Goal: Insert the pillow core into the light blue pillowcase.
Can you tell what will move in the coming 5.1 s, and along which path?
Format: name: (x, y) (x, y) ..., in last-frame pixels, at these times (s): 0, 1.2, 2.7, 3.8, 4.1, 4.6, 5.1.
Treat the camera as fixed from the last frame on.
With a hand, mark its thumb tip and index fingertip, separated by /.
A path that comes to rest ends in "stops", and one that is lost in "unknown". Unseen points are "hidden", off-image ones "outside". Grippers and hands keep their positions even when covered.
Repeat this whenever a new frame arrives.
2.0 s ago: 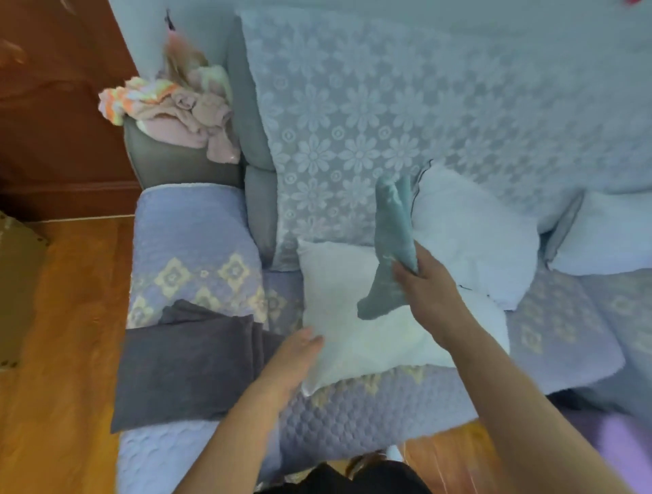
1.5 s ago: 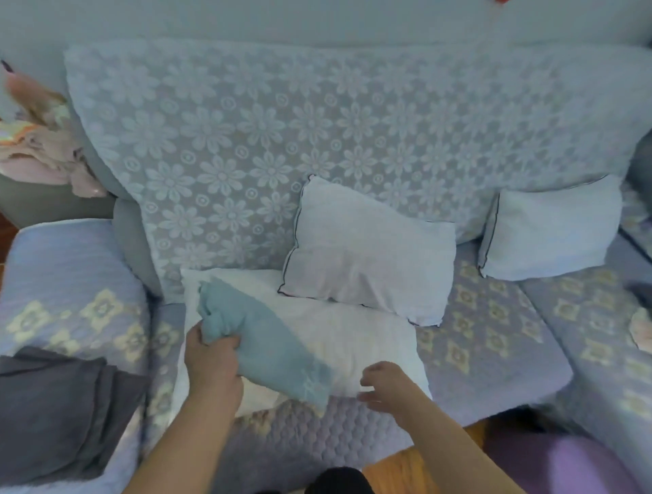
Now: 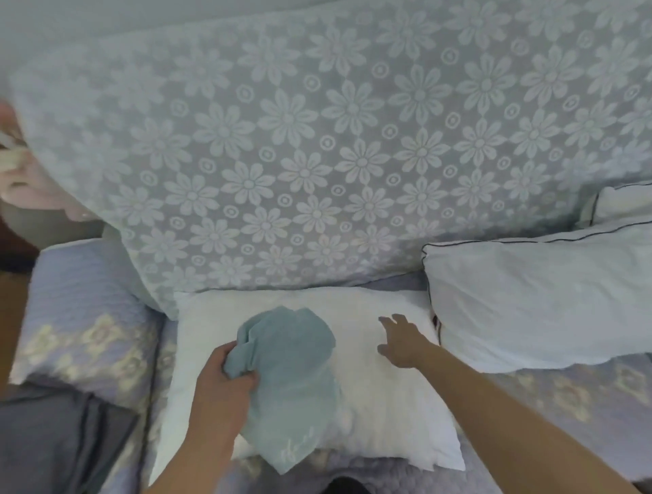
light blue pillowcase: (287, 382) outside outside (302, 370) (300, 391) (292, 428) (222, 442)
plain white pillow core: (341, 382) outside stops
left hand: (258, 380)/(253, 348) outside outside outside outside outside outside
right hand: (379, 343)/(384, 314) (141, 483)/(134, 425) unknown

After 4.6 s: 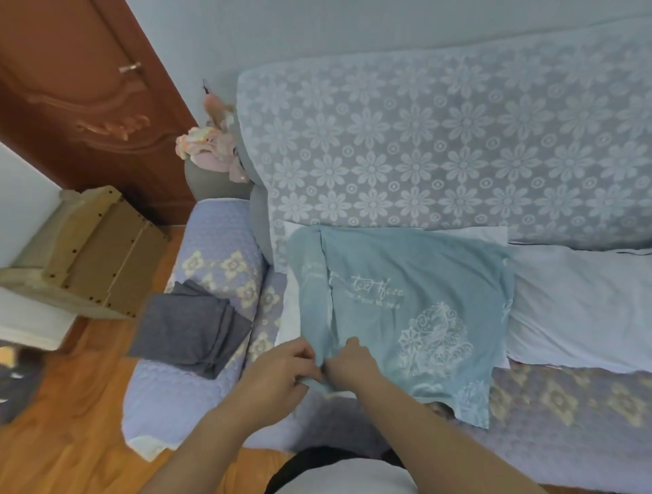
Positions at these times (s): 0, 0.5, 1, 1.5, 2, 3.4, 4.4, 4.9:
light blue pillowcase: (407, 311) (364, 306) (451, 343) (467, 313) (435, 367) (446, 333) (410, 306) (414, 309)
left hand: (299, 380)/(318, 380) (334, 367)/(339, 347) (382, 254)/(399, 247) (290, 193)/(304, 192) (354, 271)/(382, 272) (472, 298)/(444, 267) (381, 226)/(380, 234) (401, 231)/(380, 248)
right hand: (322, 361)/(344, 350) (429, 329)/(418, 312) (566, 304)/(545, 280) outside (476, 350)/(478, 293) (537, 227)/(522, 236) (503, 195)/(478, 205) (433, 257)/(464, 257)

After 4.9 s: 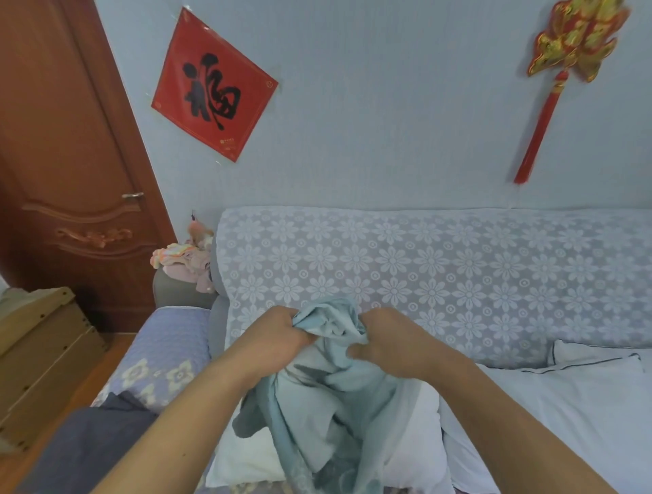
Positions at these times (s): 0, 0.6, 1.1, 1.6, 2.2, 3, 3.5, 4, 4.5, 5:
light blue pillowcase: (331, 392) (334, 389) (330, 409) (328, 427) (335, 425) (332, 422) (339, 416) (290, 374) (312, 414) (319, 401)
left hand: (322, 330)/(310, 345) (321, 336)/(323, 321) (315, 339)/(331, 319) (336, 383)/(332, 352) (334, 361)/(331, 342) (331, 367)/(328, 349) (339, 337)/(339, 273) (281, 307)/(292, 297) (288, 316)/(305, 299) (289, 329)/(303, 316)
right hand: (346, 352)/(364, 351) (345, 335)/(346, 332) (355, 355)/(336, 339) (348, 352)/(346, 352) (342, 343)/(344, 331) (350, 355)/(341, 332) (348, 340)/(322, 308) (345, 370)/(351, 332) (351, 283)/(349, 269) (354, 341)/(347, 345)

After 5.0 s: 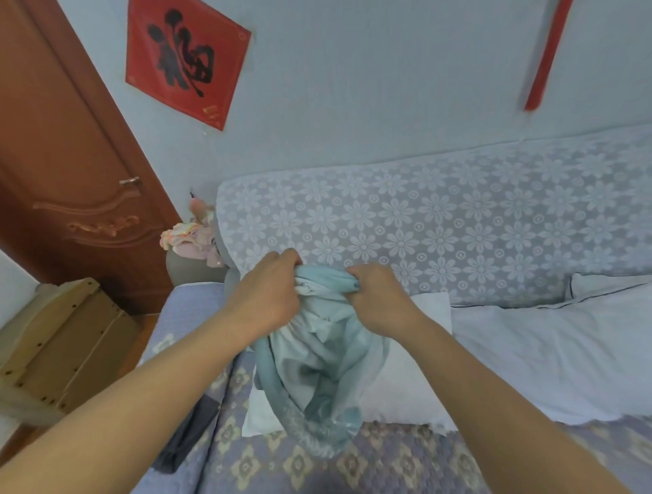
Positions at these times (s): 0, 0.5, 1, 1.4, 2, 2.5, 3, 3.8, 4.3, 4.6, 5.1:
light blue pillowcase: (321, 351) (302, 416) (219, 377) (196, 368) (170, 381) (173, 374) (194, 311) (182, 313) (192, 277) (185, 343) (145, 381)
plain white pillow core: (392, 377) (392, 377) (392, 377) (392, 377) (304, 343) (320, 362) (366, 383) (350, 397) stops
left hand: (285, 287)/(297, 273) (294, 380)/(291, 380) (208, 358)/(220, 353) (191, 336)/(205, 341) (160, 369)/(171, 370) (177, 351)/(181, 347) (165, 288)/(169, 277) (81, 263)/(77, 259) (93, 280)/(86, 287) (96, 307)/(88, 318) (70, 380)/(68, 368)
right hand: (351, 292)/(345, 297) (307, 356)/(307, 364) (226, 348)/(223, 346) (214, 348)/(211, 346) (258, 332)/(279, 313) (292, 358)/(310, 356) (297, 427)/(307, 410) (297, 241)/(310, 252) (290, 200)/(287, 212) (277, 283)/(293, 283) (243, 409)/(254, 396)

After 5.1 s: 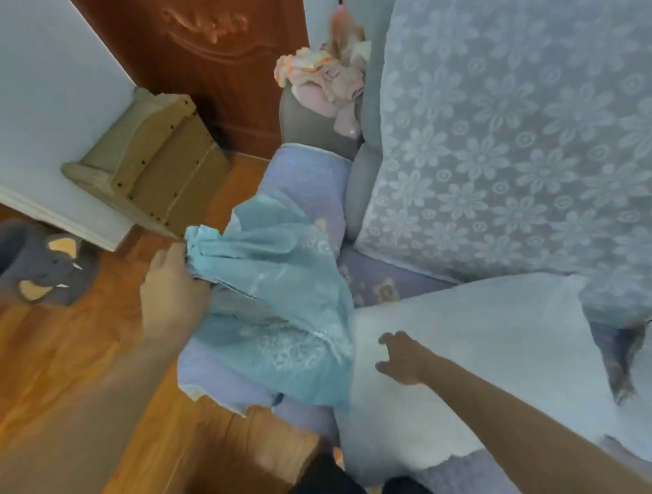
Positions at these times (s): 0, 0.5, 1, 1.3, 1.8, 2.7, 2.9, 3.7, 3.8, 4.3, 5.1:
light blue pillowcase: (277, 300) (285, 304) (288, 302) (308, 319) (275, 326) (272, 325) (269, 316) (369, 312) (391, 330) (393, 348) (350, 362)
plain white pillow core: (474, 367) (466, 360) (462, 327) (483, 298) (434, 304) (435, 306) (426, 296) (496, 396) (494, 404) (500, 428) (420, 388)
left hand: (195, 276)/(191, 261) (214, 351)/(216, 320) (231, 313)/(223, 292) (267, 314)/(262, 299) (219, 351)/(216, 331) (228, 349)/(232, 334) (227, 344)/(230, 330) (356, 242)/(332, 218) (395, 261)/(371, 239) (417, 395)/(406, 358) (349, 359)/(344, 347)
right hand: (376, 358)/(384, 340) (392, 390)/(392, 415) (532, 314)/(523, 316) (481, 286)/(514, 253) (319, 314)/(309, 282) (341, 330)/(336, 297) (334, 305)/(337, 269) (585, 371)/(570, 392) (560, 372)/(542, 396) (439, 423)/(446, 375) (386, 343)/(359, 310)

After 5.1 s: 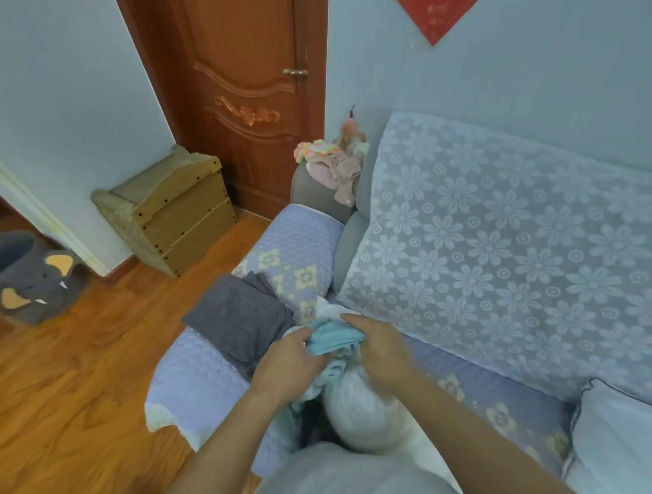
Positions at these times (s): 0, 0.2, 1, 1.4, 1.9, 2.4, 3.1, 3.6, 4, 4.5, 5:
light blue pillowcase: (328, 351) (302, 365) (298, 351) (257, 348) (288, 341) (310, 337) (347, 238) (359, 246) (361, 247) (345, 272) (240, 260)
plain white pillow core: (387, 423) (387, 423) (387, 423) (387, 397) (399, 370) (392, 364) stops
left hand: (328, 347)/(325, 339) (317, 325)/(321, 327) (318, 323)/(330, 325) (260, 342)/(271, 330) (271, 301)/(298, 307) (337, 310)/(342, 304) (339, 162)/(355, 160) (366, 184)/(373, 185) (370, 181)/(373, 185) (339, 213)/(347, 208) (201, 193)/(207, 190)
right hand: (358, 337)/(340, 313) (353, 329)/(339, 331) (322, 299)/(320, 302) (326, 389)/(324, 369) (427, 321)/(425, 312) (366, 315)/(369, 263) (356, 165)/(329, 160) (385, 176)/(370, 167) (376, 182)/(377, 174) (358, 206)/(350, 197) (285, 212)/(282, 197)

